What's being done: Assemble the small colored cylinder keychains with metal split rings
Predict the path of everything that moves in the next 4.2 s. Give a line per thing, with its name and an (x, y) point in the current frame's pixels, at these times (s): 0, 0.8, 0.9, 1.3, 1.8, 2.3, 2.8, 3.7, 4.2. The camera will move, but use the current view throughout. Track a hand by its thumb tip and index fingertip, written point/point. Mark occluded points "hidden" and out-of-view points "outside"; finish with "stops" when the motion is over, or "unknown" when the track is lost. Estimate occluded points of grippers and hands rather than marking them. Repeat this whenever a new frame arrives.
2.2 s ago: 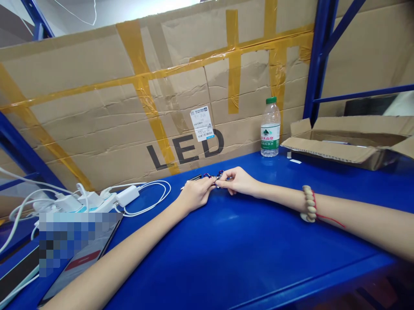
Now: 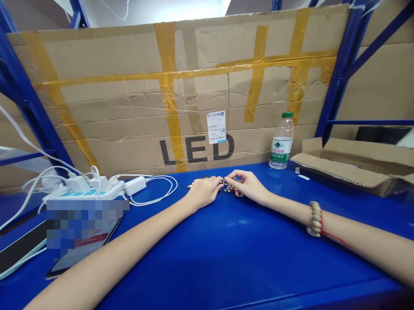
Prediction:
small red cylinder keychain: hidden (216, 183) (216, 183) (224, 189) (226, 195) (225, 194) (221, 178) stops
left hand: (222, 185)/(221, 184) (216, 178)/(216, 180) (217, 178)/(217, 179) (228, 191)/(224, 188) (229, 198)/(230, 192) (229, 196)/(228, 194) (223, 181)/(220, 180) (224, 185)/(221, 185) (222, 184)/(223, 179)
right hand: (225, 179)/(227, 182) (221, 198)/(213, 192) (222, 196)/(215, 192) (224, 193)/(220, 196) (225, 196)/(217, 199) (226, 192)/(222, 196) (229, 176)/(226, 172) (225, 182)/(225, 181) (224, 180)/(224, 176)

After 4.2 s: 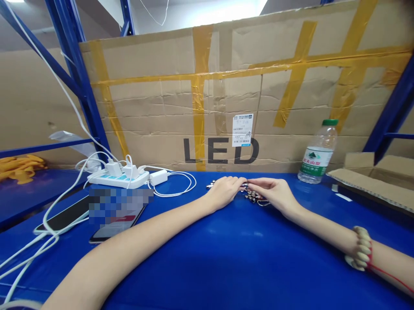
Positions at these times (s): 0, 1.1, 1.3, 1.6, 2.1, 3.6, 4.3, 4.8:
small red cylinder keychain: (245, 184) (246, 185) (245, 184) (247, 186) (248, 190) (244, 184) (248, 191) (248, 195)
left hand: (244, 189)/(244, 184) (244, 187)/(247, 184) (246, 187)/(248, 185) (246, 189)/(247, 190) (246, 192)/(247, 190) (242, 186)/(248, 185) (245, 196)/(245, 193) (246, 200)/(245, 197)
right hand: (248, 186)/(246, 181) (249, 187)/(246, 184) (250, 188)/(247, 184) (252, 190)/(251, 190) (250, 192)/(248, 193) (248, 187)/(246, 187) (253, 194)/(254, 199) (248, 203)/(255, 204)

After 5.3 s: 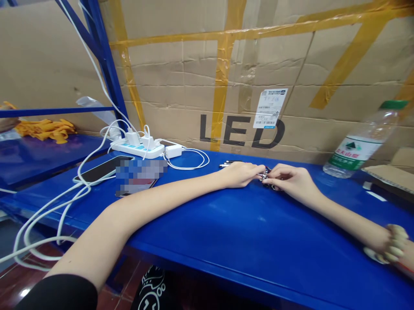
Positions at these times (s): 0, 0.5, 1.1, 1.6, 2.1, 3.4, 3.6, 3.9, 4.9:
small red cylinder keychain: (263, 175) (263, 172) (266, 166) (256, 162) hidden hidden hidden hidden hidden
left hand: (260, 178)/(260, 176) (260, 174)/(263, 172) (263, 168)/(263, 168) (260, 157)/(256, 161) (258, 149)/(254, 157) (259, 157)/(255, 165) (263, 163)/(259, 166) (263, 166)/(262, 166) (261, 163)/(259, 165)
right hand: (264, 182)/(268, 182) (267, 175)/(268, 177) (272, 168)/(270, 171) (266, 171)/(263, 171) (254, 195)/(241, 180) (256, 183)/(248, 176) (255, 184)/(251, 180) (257, 181)/(256, 179) (262, 175)/(254, 175)

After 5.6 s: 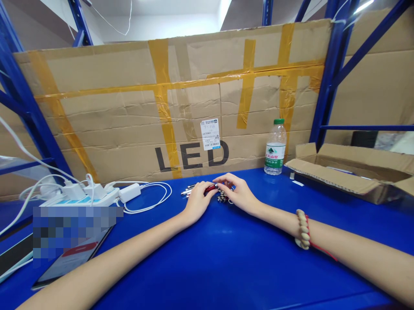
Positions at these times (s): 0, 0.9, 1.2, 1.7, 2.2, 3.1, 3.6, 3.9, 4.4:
right hand: (219, 183)/(214, 182) (217, 186)/(213, 184) (219, 189)/(218, 188) (220, 192)/(219, 191) (218, 192)/(220, 193) (218, 187)/(220, 191) (218, 186)/(217, 182) (219, 190)/(219, 189) (221, 197)/(226, 197)

